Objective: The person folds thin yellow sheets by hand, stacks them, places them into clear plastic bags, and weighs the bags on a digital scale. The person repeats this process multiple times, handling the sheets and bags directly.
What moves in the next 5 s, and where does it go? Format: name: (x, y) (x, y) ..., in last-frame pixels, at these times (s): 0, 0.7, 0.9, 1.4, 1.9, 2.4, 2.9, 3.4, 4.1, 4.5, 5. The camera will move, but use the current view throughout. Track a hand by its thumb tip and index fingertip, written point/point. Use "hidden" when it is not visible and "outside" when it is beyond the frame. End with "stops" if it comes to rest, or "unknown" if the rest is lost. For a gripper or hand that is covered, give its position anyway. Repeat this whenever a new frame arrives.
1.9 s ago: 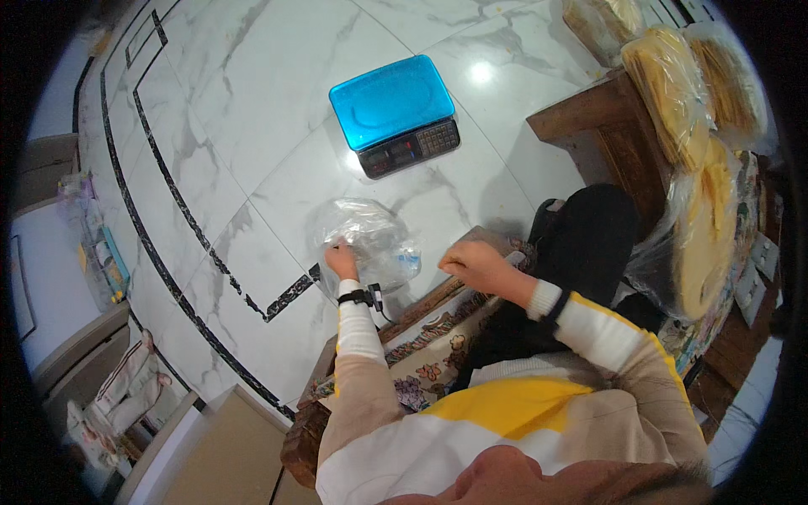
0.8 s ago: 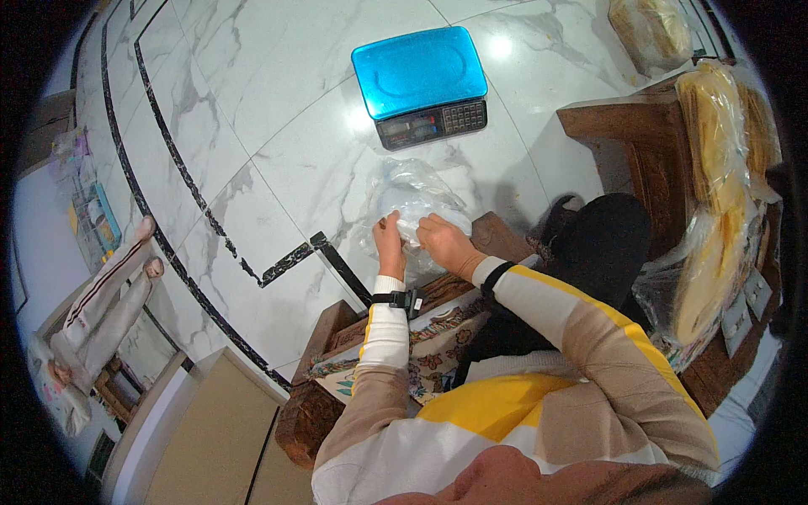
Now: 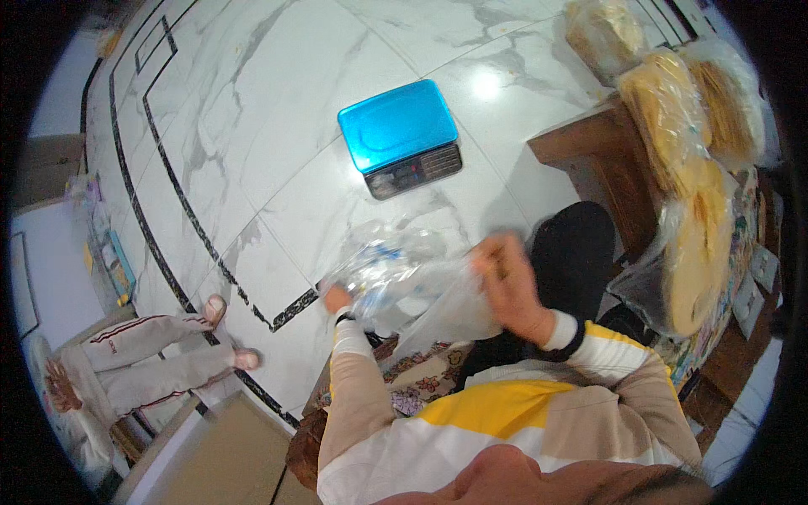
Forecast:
bundle of clear plastic bags: (379, 263) (446, 320) hidden hidden hidden hidden hidden hidden hidden hidden hidden
single clear plastic bag: (444, 306) (610, 314) (627, 358) (625, 367) (637, 389) (695, 233) (706, 296) (697, 298) stops
left hand: (340, 283)/(335, 285) (595, 321)/(583, 311) (644, 350)/(634, 355) (647, 403)/(635, 405) (641, 376)/(675, 368) (718, 288)/(716, 276) (708, 358)/(717, 355) (575, 442)/(578, 449) (577, 442)/(578, 442) (578, 444)/(579, 444) (583, 445)/(584, 441)
right hand: (476, 266)/(477, 266) (676, 340)/(673, 339) (664, 387)/(663, 387) (635, 420)/(630, 416) (637, 447)/(634, 445) (625, 442)/(628, 437) (557, 443)/(554, 445) (564, 452)/(563, 449) (564, 450)/(563, 445) (564, 447)/(562, 444) (566, 447)/(571, 448)

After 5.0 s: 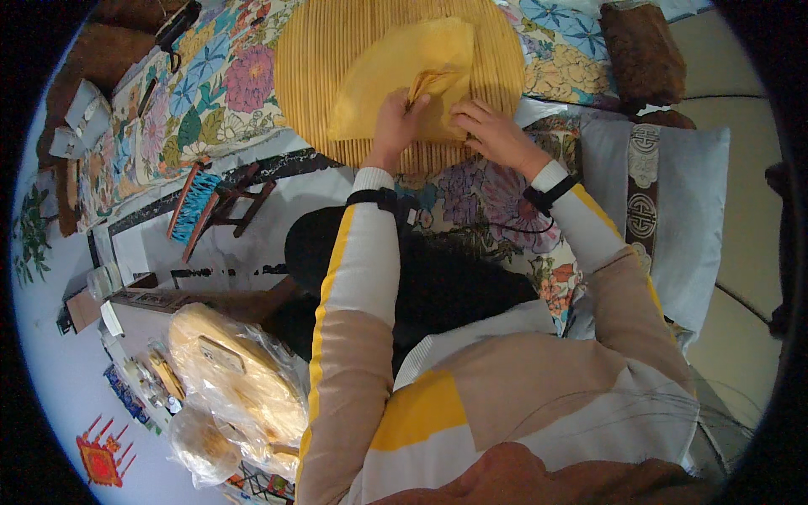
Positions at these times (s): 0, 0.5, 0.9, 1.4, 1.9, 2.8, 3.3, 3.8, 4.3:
stack of folded yellow sheets: (414, 76) (414, 74) (413, 73) (411, 73) (412, 74) (411, 73) (409, 73) (371, 29) (264, 201)
left hand: (428, 98)/(421, 92) (433, 103)/(423, 85) (430, 99)/(422, 87) (440, 130)/(434, 91) (426, 103)/(418, 88) (426, 99)/(418, 88) (435, 106)/(426, 83) (355, 46)/(344, 37) (166, 280)/(184, 241)
right hand: (465, 139)/(458, 127) (464, 116)/(462, 103) (476, 132)/(466, 124) (457, 100)/(455, 94) (460, 136)/(458, 117) (461, 132)/(464, 119) (456, 111)/(459, 104) (444, 130)/(438, 104) (337, 120)/(296, 119)

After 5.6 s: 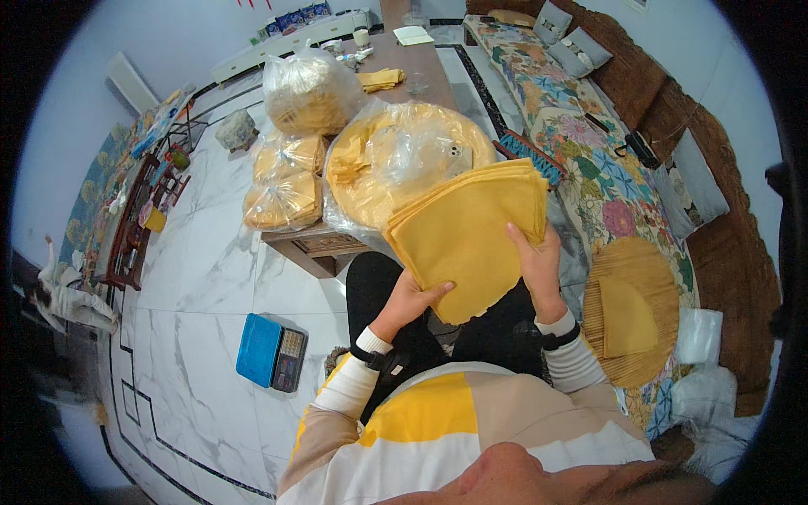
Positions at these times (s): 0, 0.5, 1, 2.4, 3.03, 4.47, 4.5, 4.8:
single clear plastic bag: (422, 154) (422, 154) (422, 154) (433, 105) (432, 114) stops
stack of folded yellow sheets: (470, 234) (453, 245) (427, 241) (394, 211) stops
torn yellow sheet piece: hidden hidden hidden (390, 160) (371, 174) (420, 167) stops
left hand: (450, 283)/(446, 255) (431, 283)/(419, 244) (409, 274)/(401, 243) (365, 164)/(351, 157) (346, 165)/(342, 168) (373, 165)/(411, 170) (370, 167)/(410, 174) (358, 175)/(394, 165)
right hand: (509, 227)/(513, 213) (494, 232)/(496, 217) (466, 230)/(465, 217) (443, 122)/(432, 99) (382, 166)/(381, 152) (439, 130)/(452, 133) (438, 132)/(450, 134) (430, 149)/(432, 150)

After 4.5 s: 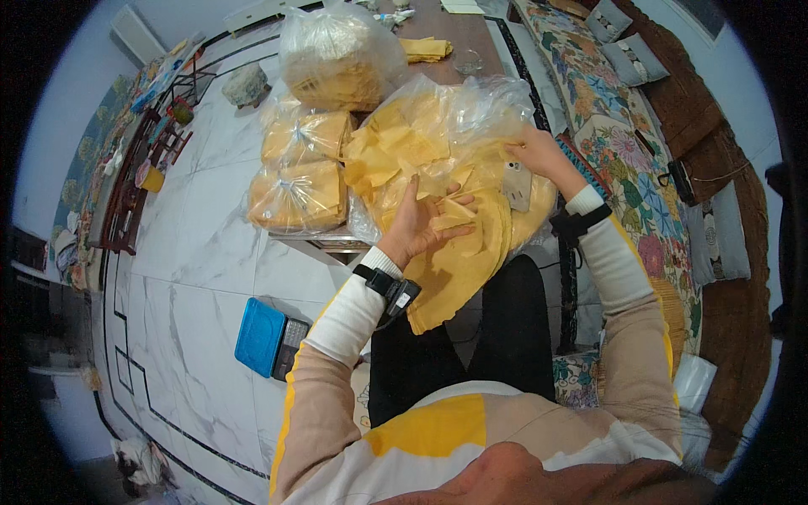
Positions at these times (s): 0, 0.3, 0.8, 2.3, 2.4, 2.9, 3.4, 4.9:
torn yellow sheet piece: (471, 177) (469, 176) (448, 235) (493, 259) (496, 265) (553, 288) (560, 283) (442, 249)
left hand: (415, 173)/(462, 187) (399, 181)/(449, 180) (396, 188)/(430, 164) (476, 227)/(491, 221) (478, 232)/(495, 227) (462, 289)/(455, 270) (445, 309)/(442, 305) (422, 179)/(422, 185)
right hand: (504, 142)/(515, 145) (496, 167)/(495, 165) (467, 235)/(463, 237) (496, 242)/(492, 227) (496, 254)/(498, 230) (562, 289)/(559, 278) (567, 285)/(565, 274) (443, 226)/(443, 216)

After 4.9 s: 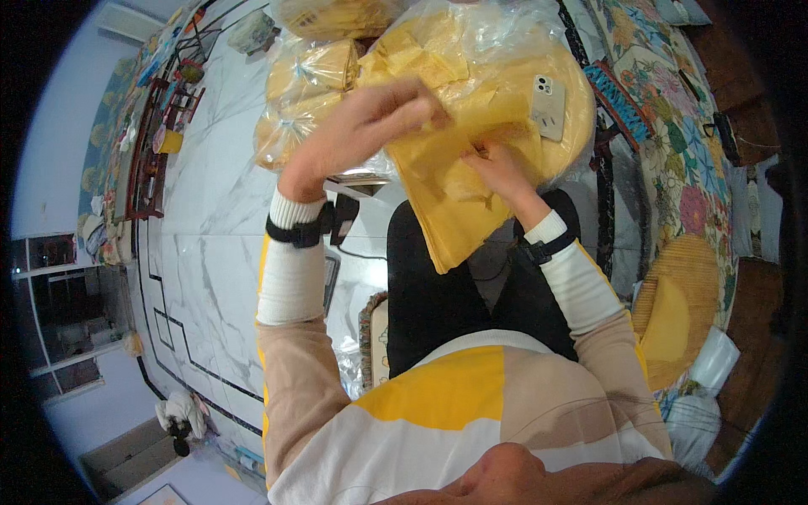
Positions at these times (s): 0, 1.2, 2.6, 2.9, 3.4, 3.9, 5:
stack of folded yellow sheets: (461, 183) (473, 180) (462, 194) (461, 193) (460, 201) (445, 202) (524, 230)
left hand: (422, 103)/(426, 110) (442, 155)/(440, 139) (429, 181)/(414, 168) (430, 190)/(407, 179) (432, 198)/(427, 181) (423, 237)/(412, 206) (517, 174)/(529, 190)
right hand: (466, 155)/(466, 144) (508, 212)/(467, 203) (453, 168)/(427, 120) (456, 173)/(435, 137) (456, 160)/(448, 139) (483, 186)/(482, 156) (540, 262)/(546, 225)

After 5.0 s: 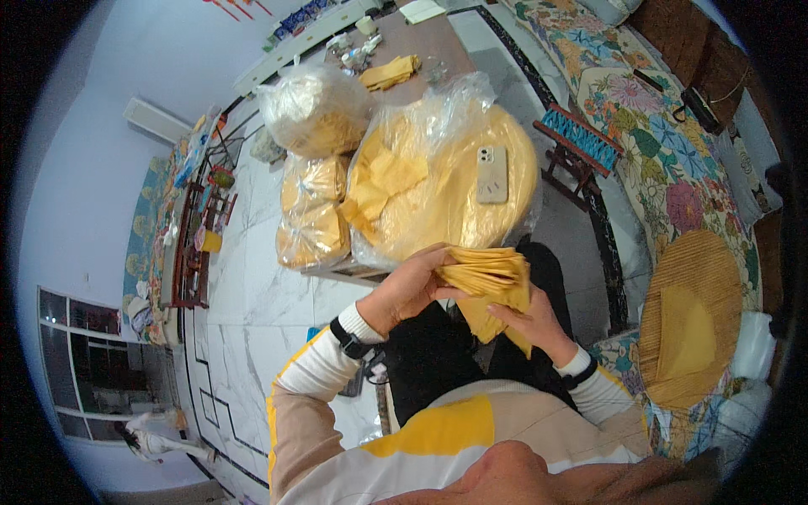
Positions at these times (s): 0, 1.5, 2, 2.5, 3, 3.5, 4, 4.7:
single clear plastic bag: (452, 111) (419, 218) (404, 254) (398, 269) (406, 229) (413, 229) (454, 244) (516, 245)
stack of folded yellow sheets: (491, 288) (530, 293) (551, 289) (461, 294) (542, 272) (461, 272) (456, 248) (497, 240)
left hand: (447, 243)/(469, 253) (406, 256)/(405, 233) (343, 241)/(369, 231) (350, 265)/(360, 256) (434, 278)/(441, 253) (378, 241)/(378, 242) (401, 333)/(401, 329) (404, 266)/(408, 260)
right hand: (490, 311)/(495, 278) (546, 280)/(533, 272) (570, 275)/(552, 265) (469, 271)/(452, 273) (562, 258)/(538, 251) (475, 255)/(457, 252) (479, 231)/(463, 224) (518, 238)/(503, 219)

